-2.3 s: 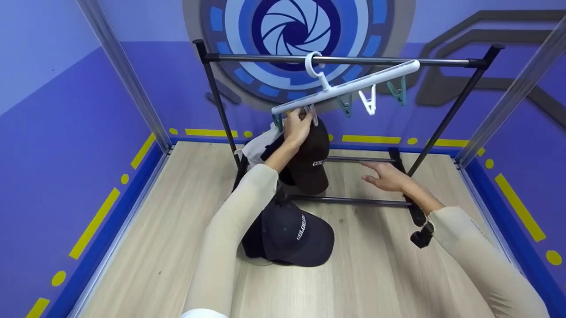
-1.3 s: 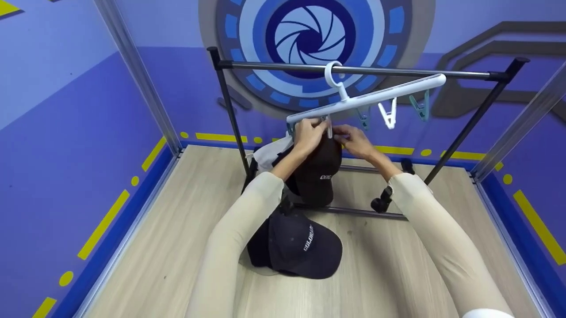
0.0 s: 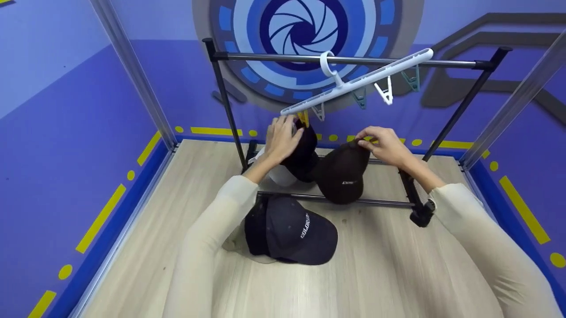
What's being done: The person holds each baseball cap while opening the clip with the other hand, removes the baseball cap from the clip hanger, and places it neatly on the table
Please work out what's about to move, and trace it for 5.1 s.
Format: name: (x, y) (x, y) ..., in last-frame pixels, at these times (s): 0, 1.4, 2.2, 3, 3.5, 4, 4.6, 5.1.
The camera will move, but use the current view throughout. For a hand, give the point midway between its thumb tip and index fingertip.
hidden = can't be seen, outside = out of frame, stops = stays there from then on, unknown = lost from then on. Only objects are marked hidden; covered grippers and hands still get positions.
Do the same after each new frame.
brown baseball cap: (343, 172) (346, 231) (327, 235) stops
white clip hanger: (356, 84) (356, 84) (356, 84) (356, 84) (356, 84) (358, 84) (360, 86) (370, 86)
left hand: (303, 127) (247, 168) (257, 166) (300, 142) (305, 134) (309, 125) (311, 122) (318, 128)
right hand: (361, 145) (335, 197) (303, 204) (322, 188) (333, 182) (337, 182) (341, 173) (328, 137)

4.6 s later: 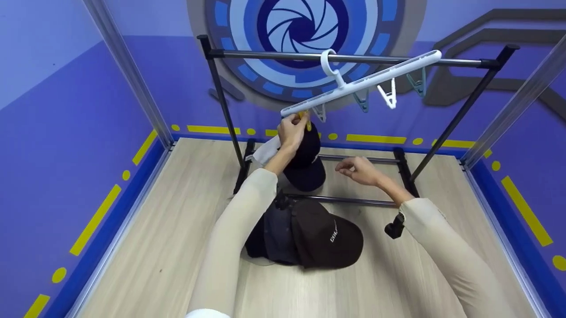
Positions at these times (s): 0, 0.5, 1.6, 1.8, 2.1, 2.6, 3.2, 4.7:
dark navy baseball cap: (305, 160) (310, 162) (309, 163) (310, 164) (311, 164) (322, 170) (342, 168) (368, 237)
white clip hanger: (361, 85) (371, 85) (376, 86) (377, 87) (376, 88) (371, 86) stops
left hand: (310, 122) (317, 128) (323, 126) (324, 124) (324, 123) (315, 124) (299, 130) (260, 179)
right hand: (341, 174) (327, 136) (326, 137) (328, 138) (331, 141) (338, 147) (360, 144) (371, 209)

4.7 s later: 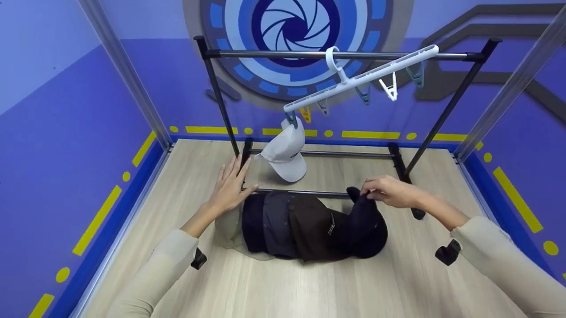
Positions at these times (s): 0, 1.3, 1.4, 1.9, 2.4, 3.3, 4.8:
dark navy baseball cap: (364, 226) (348, 235) stops
white baseball cap: (286, 153) (286, 153) (286, 153) (286, 153) (286, 153) (286, 153) (310, 157)
white clip hanger: (362, 79) (362, 79) (362, 79) (362, 79) (362, 79) (367, 81) (383, 78)
left hand: (258, 175) (267, 174) (268, 173) (276, 159) (286, 134) (301, 118) (316, 127)
right hand: (367, 200) (332, 208) (332, 208) (329, 206) (327, 198) (336, 189) (324, 138)

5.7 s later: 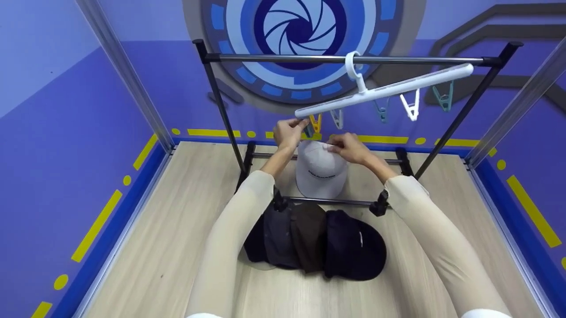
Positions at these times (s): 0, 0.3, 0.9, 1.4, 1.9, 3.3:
white baseball cap: (321, 170) (332, 169) (345, 173) (364, 178) (378, 193) (380, 241)
white clip hanger: (383, 92) (369, 90) (348, 97) stops
left hand: (310, 124) (299, 120) (285, 139) (262, 151) (254, 167) (255, 176)
right hand: (330, 151) (335, 149) (355, 149) (372, 150) (404, 166) (389, 210)

